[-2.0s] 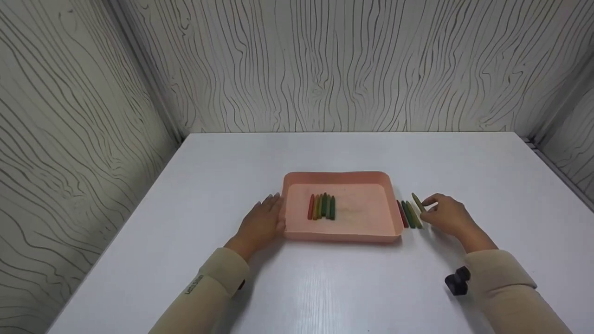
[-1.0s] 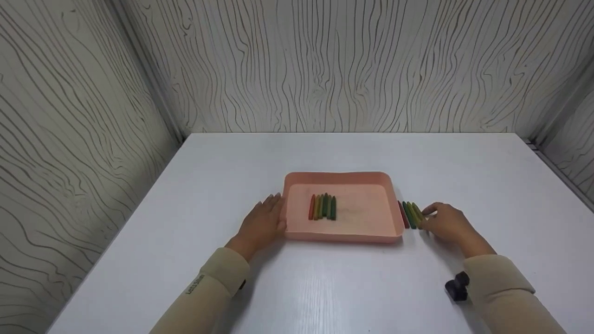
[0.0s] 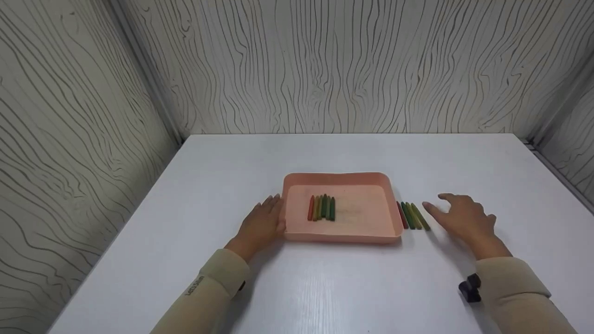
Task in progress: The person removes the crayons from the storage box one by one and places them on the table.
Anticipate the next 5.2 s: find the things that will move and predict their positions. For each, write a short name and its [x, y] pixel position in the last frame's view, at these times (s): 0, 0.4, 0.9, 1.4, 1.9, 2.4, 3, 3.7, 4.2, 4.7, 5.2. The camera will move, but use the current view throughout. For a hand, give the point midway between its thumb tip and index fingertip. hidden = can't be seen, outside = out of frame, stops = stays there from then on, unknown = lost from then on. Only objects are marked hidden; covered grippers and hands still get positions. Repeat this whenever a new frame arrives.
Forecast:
right hand: [438, 208] [435, 194] [420, 181] [393, 179] [370, 188] [358, 197] [348, 207] [345, 215] [340, 222] stops

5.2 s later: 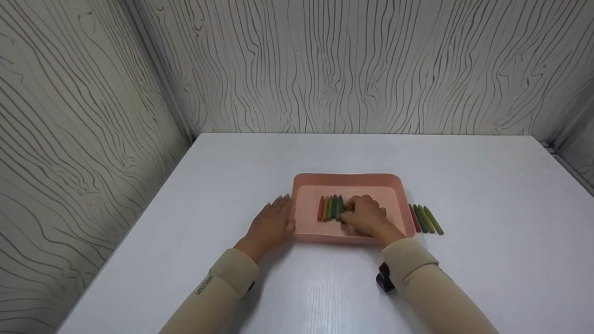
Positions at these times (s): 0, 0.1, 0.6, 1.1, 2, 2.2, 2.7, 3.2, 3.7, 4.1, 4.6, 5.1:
dark teal crayon: [342, 207] [341, 207] [340, 208] [347, 197] [387, 185] [401, 185] [431, 198] [440, 212] [440, 218] stops
right hand: [351, 220] [351, 220] [347, 220] [355, 213] [398, 200] [411, 201] [441, 213] [450, 227] [451, 232] [450, 231] [455, 216] [455, 203]

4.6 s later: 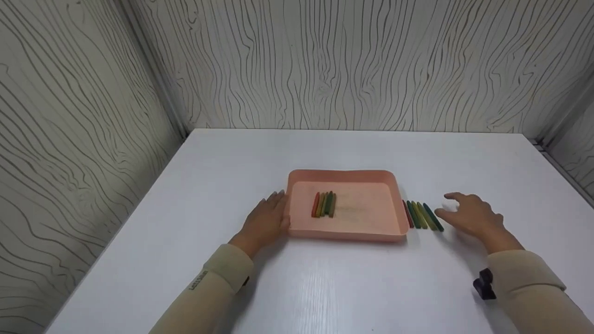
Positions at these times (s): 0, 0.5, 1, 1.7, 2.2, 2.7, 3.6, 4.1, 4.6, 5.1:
olive brown crayon: [332, 205] [332, 205] [332, 205] [332, 205] [332, 205] [332, 205] [332, 205] [333, 203] [332, 203] [346, 191]
right hand: [447, 211] [447, 199] [425, 181] unknown

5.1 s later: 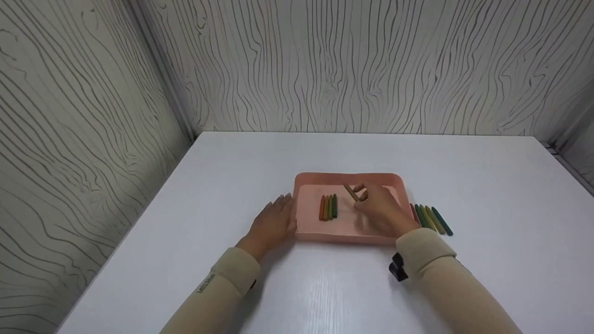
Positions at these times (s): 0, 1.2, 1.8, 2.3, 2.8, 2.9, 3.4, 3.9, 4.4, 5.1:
olive brown crayon: [353, 194] [434, 193] [448, 215] [448, 220] stops
right hand: [361, 207] [444, 208] [461, 228] [460, 232] [459, 230] [462, 228] [469, 210] [464, 191] [428, 175] [367, 185]

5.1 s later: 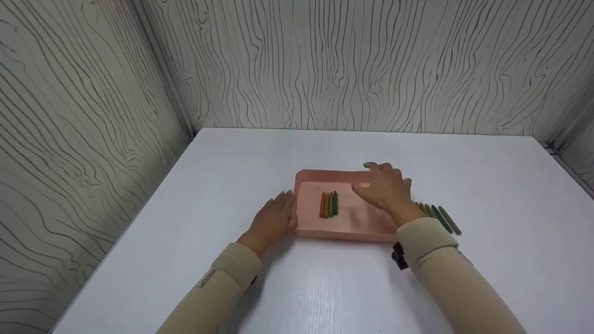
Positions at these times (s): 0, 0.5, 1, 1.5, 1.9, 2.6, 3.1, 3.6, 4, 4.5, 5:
dark green crayon: [335, 203] [335, 203] [335, 203] [334, 201] [334, 202] [338, 196] [369, 178] [416, 181] [437, 195] [446, 207] [455, 218]
right hand: [368, 182] [349, 195] [345, 207] [341, 212] [340, 215] [346, 209] [379, 191] [425, 194] [446, 208] unknown

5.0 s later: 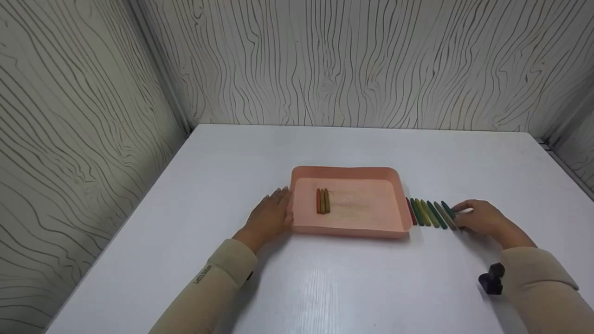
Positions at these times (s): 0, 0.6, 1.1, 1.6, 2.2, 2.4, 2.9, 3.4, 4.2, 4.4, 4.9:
right hand: [462, 224] [465, 221] [468, 202] [458, 188] [414, 171] [394, 171] [363, 179] [342, 191] [336, 206] [335, 208] [334, 214]

